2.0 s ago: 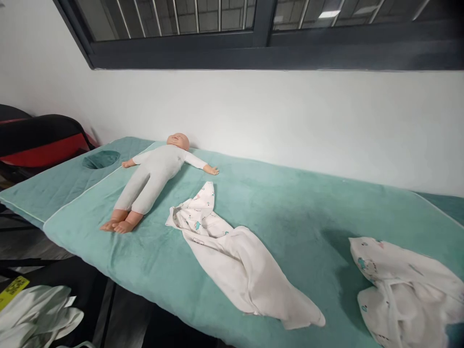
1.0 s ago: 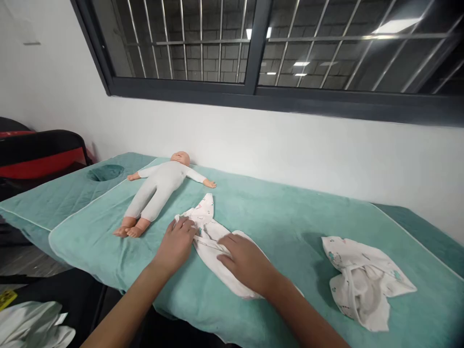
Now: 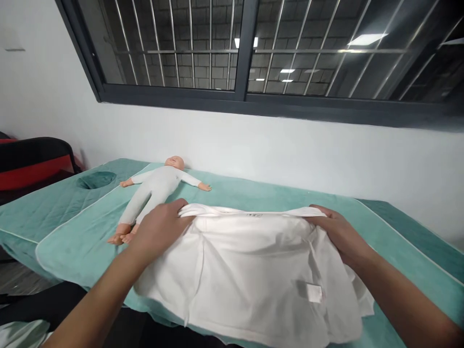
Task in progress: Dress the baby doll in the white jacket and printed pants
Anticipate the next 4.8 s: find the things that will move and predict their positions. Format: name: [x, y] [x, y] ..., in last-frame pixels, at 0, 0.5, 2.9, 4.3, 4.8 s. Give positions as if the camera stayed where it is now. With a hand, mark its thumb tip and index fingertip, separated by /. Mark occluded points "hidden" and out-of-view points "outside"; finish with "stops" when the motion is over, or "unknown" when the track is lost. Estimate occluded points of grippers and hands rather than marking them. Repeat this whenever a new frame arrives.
white baby jacket: [254, 271] [240, 242] [242, 229] [250, 259] [250, 259]
left hand: [187, 212]/[185, 214] [215, 211]/[217, 205] [183, 200]/[183, 201] [143, 192]/[138, 191] unknown
right hand: [305, 215]/[310, 221] [265, 221]/[265, 210] [225, 254]/[221, 258] [210, 191]/[207, 189] [172, 163]/[175, 169]

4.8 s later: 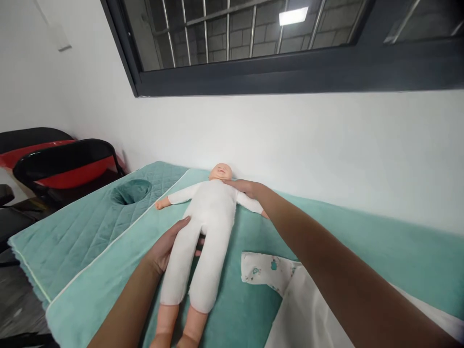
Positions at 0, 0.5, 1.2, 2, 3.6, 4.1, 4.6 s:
baby doll: [212, 208] [236, 217] outside outside outside outside outside
white baby jacket: [312, 314] [312, 314] [312, 314] [287, 301] [278, 305] [319, 309] [344, 343]

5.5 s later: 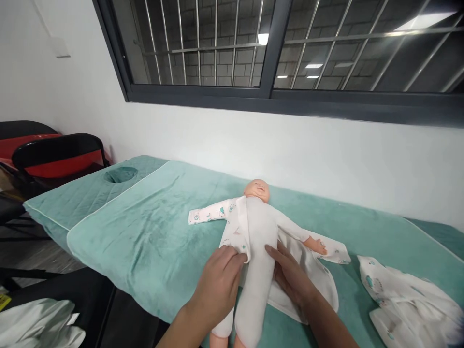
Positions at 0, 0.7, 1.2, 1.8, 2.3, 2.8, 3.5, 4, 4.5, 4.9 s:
baby doll: [258, 234] [252, 223] [246, 217] [234, 211] [241, 224] [236, 236] [232, 241] [246, 239] [259, 212] [257, 212]
white baby jacket: [238, 232] [294, 274] [282, 268] [274, 248] [295, 257] [265, 227] [254, 242] [248, 236] [260, 211] [258, 210]
left hand: [237, 266]/[249, 266] [285, 233]/[292, 227] [280, 219]/[284, 216] [265, 208]/[270, 207] [281, 226]/[283, 218] [249, 202]/[253, 205] [243, 214]/[244, 221] [234, 214]/[232, 216] [246, 208]/[241, 200] [227, 204]/[226, 202]
right hand: [267, 245]/[261, 231] [273, 252]/[265, 243] [299, 250]/[297, 243] [318, 223]/[312, 232] [307, 215]/[297, 216] [250, 241]/[244, 227] [281, 246]/[278, 246] [272, 237]/[271, 229] unknown

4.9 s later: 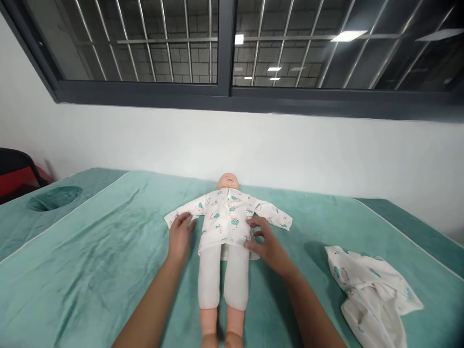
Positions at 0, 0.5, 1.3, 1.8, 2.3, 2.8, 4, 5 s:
white baby jacket: [227, 218] [228, 219] [229, 215] [227, 214] [258, 226] stops
printed baby pants: [373, 292] [373, 292] [373, 292] [373, 292] [373, 292] [392, 318] [215, 282] [130, 341]
left hand: [193, 216]/[192, 214] [192, 218]/[189, 210] [218, 240]/[222, 238] [215, 244]/[221, 237] unknown
right hand: [247, 238]/[248, 225] [283, 220]/[284, 216] [233, 238]/[232, 229] [244, 243]/[241, 240] [296, 244]/[299, 244] [354, 279]/[358, 274] [236, 216]/[220, 211] [234, 226]/[235, 210]

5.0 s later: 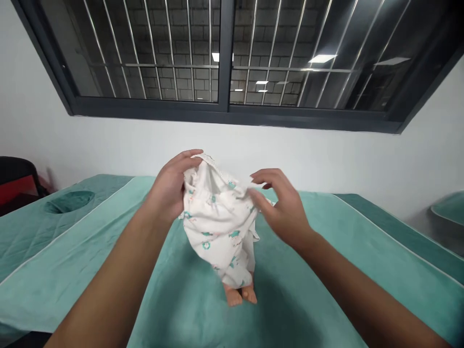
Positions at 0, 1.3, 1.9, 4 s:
printed baby pants: [220, 220] [267, 244] [265, 254] [268, 252]
left hand: [208, 162]/[206, 150] [255, 211]/[255, 211] [248, 188]/[240, 203] [248, 226]/[254, 207]
right hand: [248, 192]/[248, 184] [280, 149]/[284, 166] [265, 196]/[253, 198] [264, 186]/[240, 189]

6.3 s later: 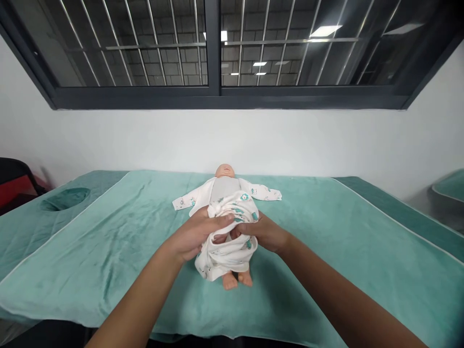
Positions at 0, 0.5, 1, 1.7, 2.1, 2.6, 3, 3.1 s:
printed baby pants: [229, 237] [236, 255] [246, 291] [247, 278] [252, 262] [245, 249] [238, 238] [238, 240]
left hand: [234, 214]/[237, 219] [243, 255]/[249, 231] [244, 283]/[251, 266] [248, 277]/[254, 257] [244, 254]/[249, 247] [249, 231]/[243, 230] [227, 205]/[224, 209] [230, 210]/[227, 212]
right hand: [240, 228]/[234, 230] [236, 251]/[229, 243] unknown

